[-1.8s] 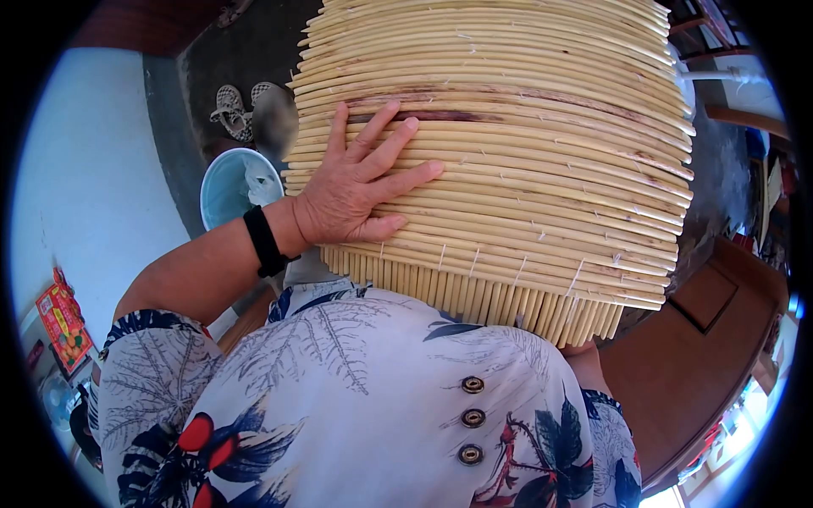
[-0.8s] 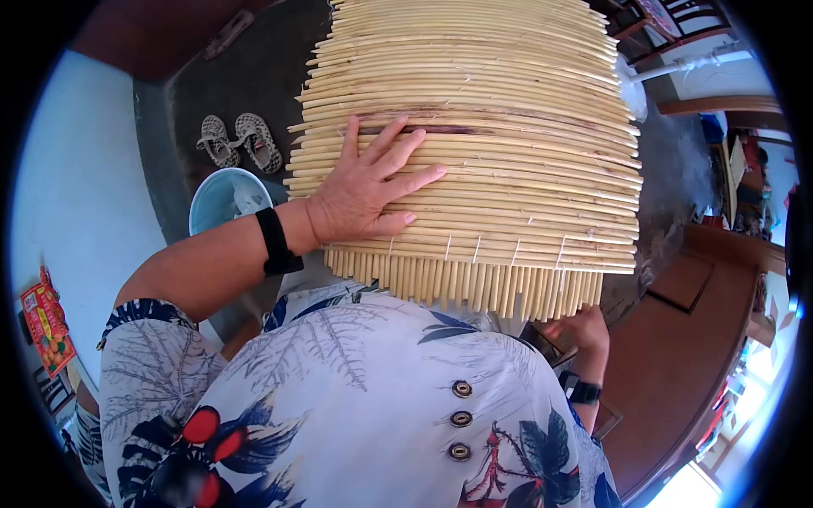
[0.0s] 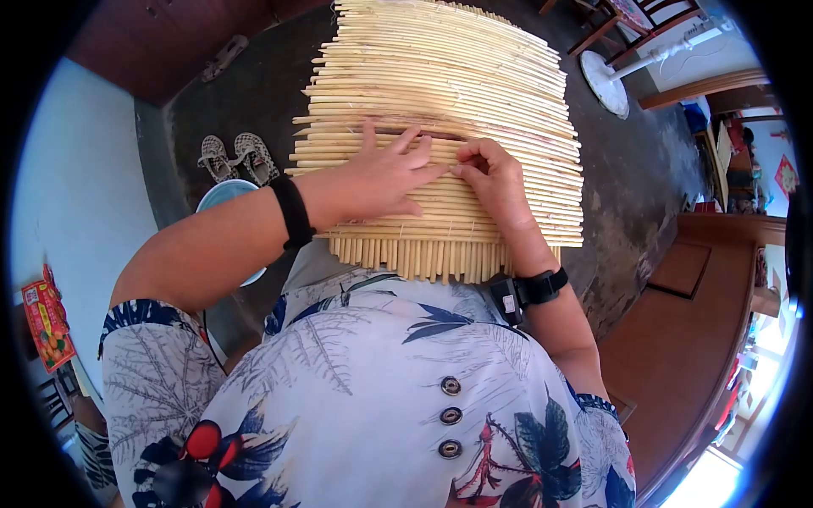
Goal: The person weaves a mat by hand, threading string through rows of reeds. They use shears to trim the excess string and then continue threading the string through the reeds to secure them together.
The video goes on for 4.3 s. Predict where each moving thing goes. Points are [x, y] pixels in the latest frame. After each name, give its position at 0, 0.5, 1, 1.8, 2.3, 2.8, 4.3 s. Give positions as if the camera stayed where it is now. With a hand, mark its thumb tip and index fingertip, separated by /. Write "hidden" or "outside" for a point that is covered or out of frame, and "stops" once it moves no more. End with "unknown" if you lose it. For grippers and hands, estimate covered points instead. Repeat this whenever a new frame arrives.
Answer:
woven reed mat: [438, 133] [441, 135] [438, 139] [436, 138] [428, 134] [448, 128] [466, 134]
thin white string: [452, 169] [453, 170] [454, 171] [459, 156] [451, 161] [482, 150] [477, 156]
left hand: [414, 209]/[442, 164] [432, 214]/[446, 167] [432, 213]/[448, 169] [433, 214]/[454, 172] [429, 211]/[453, 168] [435, 215]/[446, 167] [449, 160]/[459, 153]
right hand: [451, 167]/[460, 154] [457, 166]/[462, 160] [461, 166]/[467, 161] [463, 135]/[464, 136] [445, 146]/[449, 146] [489, 143]/[496, 143] [497, 149]/[502, 149]

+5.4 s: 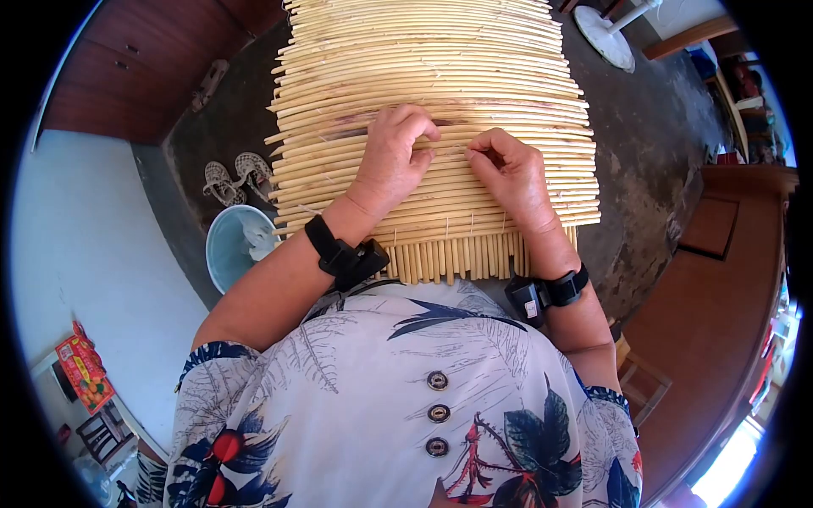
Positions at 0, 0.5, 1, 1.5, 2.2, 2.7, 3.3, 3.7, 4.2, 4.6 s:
left hand: [427, 149]/[431, 133] [429, 150]/[433, 143] [429, 150]/[434, 142] [426, 150]/[433, 143] [443, 157]/[440, 146] [436, 149]/[436, 140] [435, 148]/[435, 134] [439, 147]/[436, 130] [435, 147]/[434, 135] [431, 147]/[428, 136]

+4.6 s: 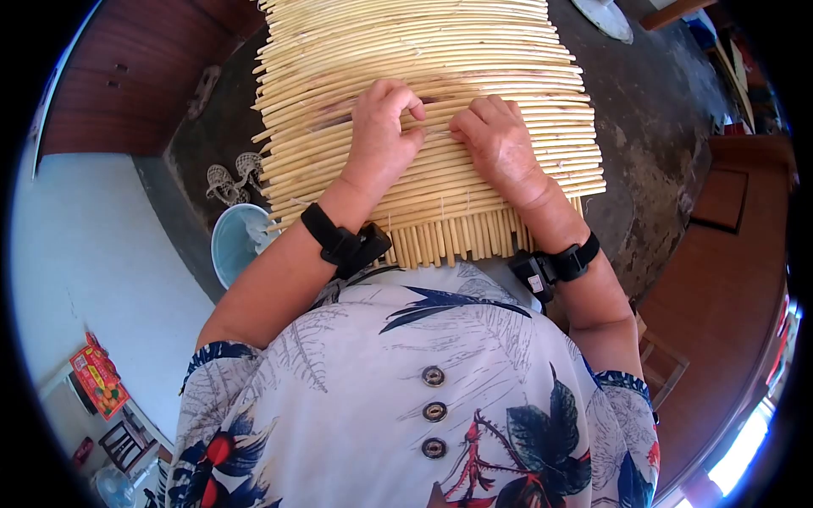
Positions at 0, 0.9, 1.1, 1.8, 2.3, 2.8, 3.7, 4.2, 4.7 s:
right hand: [458, 129]/[461, 127] [466, 138]/[466, 131] [465, 139]/[465, 133] [465, 124]/[464, 118] [468, 124]/[468, 119] [464, 130]/[464, 127] [480, 124]/[478, 119] [475, 125]/[476, 119] [473, 127]/[471, 122]

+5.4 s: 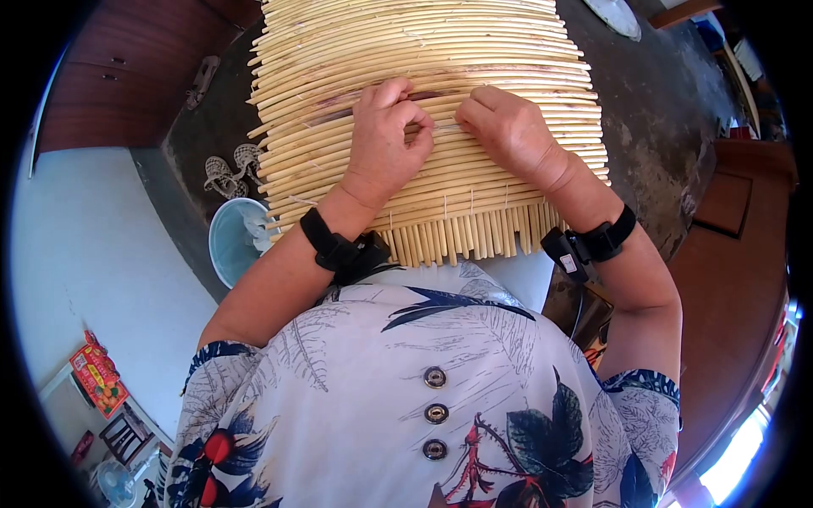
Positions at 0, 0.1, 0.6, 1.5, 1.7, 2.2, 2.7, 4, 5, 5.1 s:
woven reed mat: [427, 97] [429, 95] [430, 96] [431, 100] [430, 100] [431, 102] [430, 98] [444, 100] stops
left hand: [424, 127]/[424, 118] [425, 127]/[424, 120] [414, 139]/[427, 121] [421, 145]/[432, 129] [420, 143]/[432, 127] [417, 140]/[429, 127] [418, 139]/[423, 123] [422, 123]/[419, 116] [412, 123]/[413, 119] [411, 122]/[413, 120]

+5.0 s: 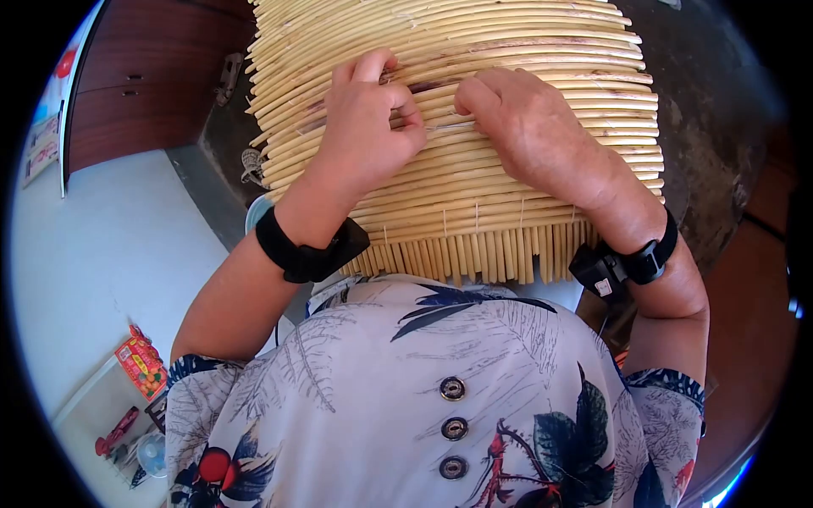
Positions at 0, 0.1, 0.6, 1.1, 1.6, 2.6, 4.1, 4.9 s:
woven reed mat: [451, 93] [452, 94] [448, 92] [435, 91] [434, 92] [446, 92] [432, 98] [463, 99]
left hand: [412, 122]/[412, 118] [411, 122]/[413, 119] [413, 124]/[405, 118] [414, 131]/[408, 123] [412, 123]/[408, 122] [418, 173]/[438, 132] [412, 171]/[420, 135] [407, 169]/[416, 135]
right hand: [484, 116]/[475, 101] [485, 119]/[475, 107] [491, 115]/[481, 105] [491, 109]/[484, 98] [486, 110]/[484, 101] [490, 110]/[485, 103] [491, 112]/[479, 107] [706, 121]/[711, 85]

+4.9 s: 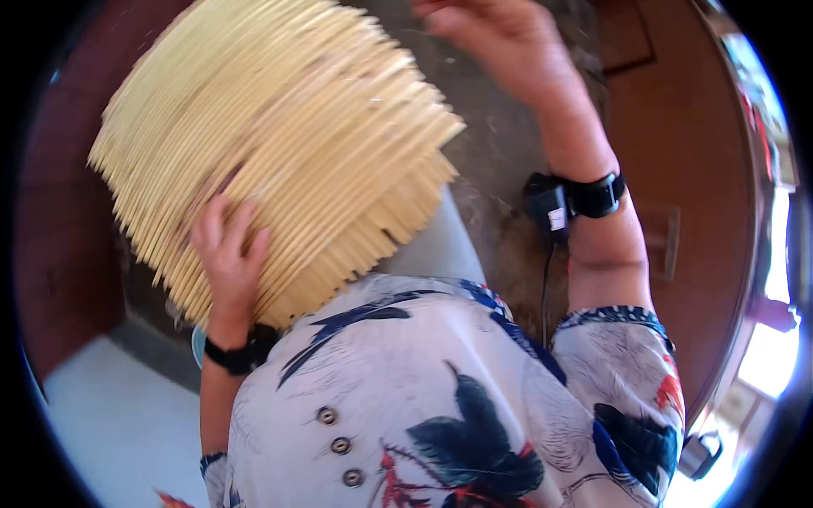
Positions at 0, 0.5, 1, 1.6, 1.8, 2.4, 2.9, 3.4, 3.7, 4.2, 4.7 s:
woven reed mat: [267, 152] [284, 146] [243, 156] [224, 167] stops
red-handled shears: hidden [580, 261] [572, 248] [602, 239] [575, 209] [295, 215] [292, 218] [289, 221] [291, 222] [296, 227] [317, 183]
left hand: [259, 231]/[248, 201] [250, 226]/[246, 197] [251, 225]/[239, 191] [257, 225]/[239, 191] [258, 225]/[238, 192] [247, 195]/[232, 182] [241, 188]/[236, 189] [244, 194]/[239, 193] [245, 195]/[240, 194] [242, 193]/[235, 192] [268, 193]/[239, 206]
right hand: [424, 21]/outside [585, 255]/[586, 262] [579, 240]/[581, 239] [606, 219]/[609, 217] [558, 171]/[559, 158] [285, 190]/[317, 241] [279, 190]/[315, 245] [279, 189]/[309, 249] [280, 190]/[309, 250] [286, 199]/[319, 252] [314, 156]/[326, 210]

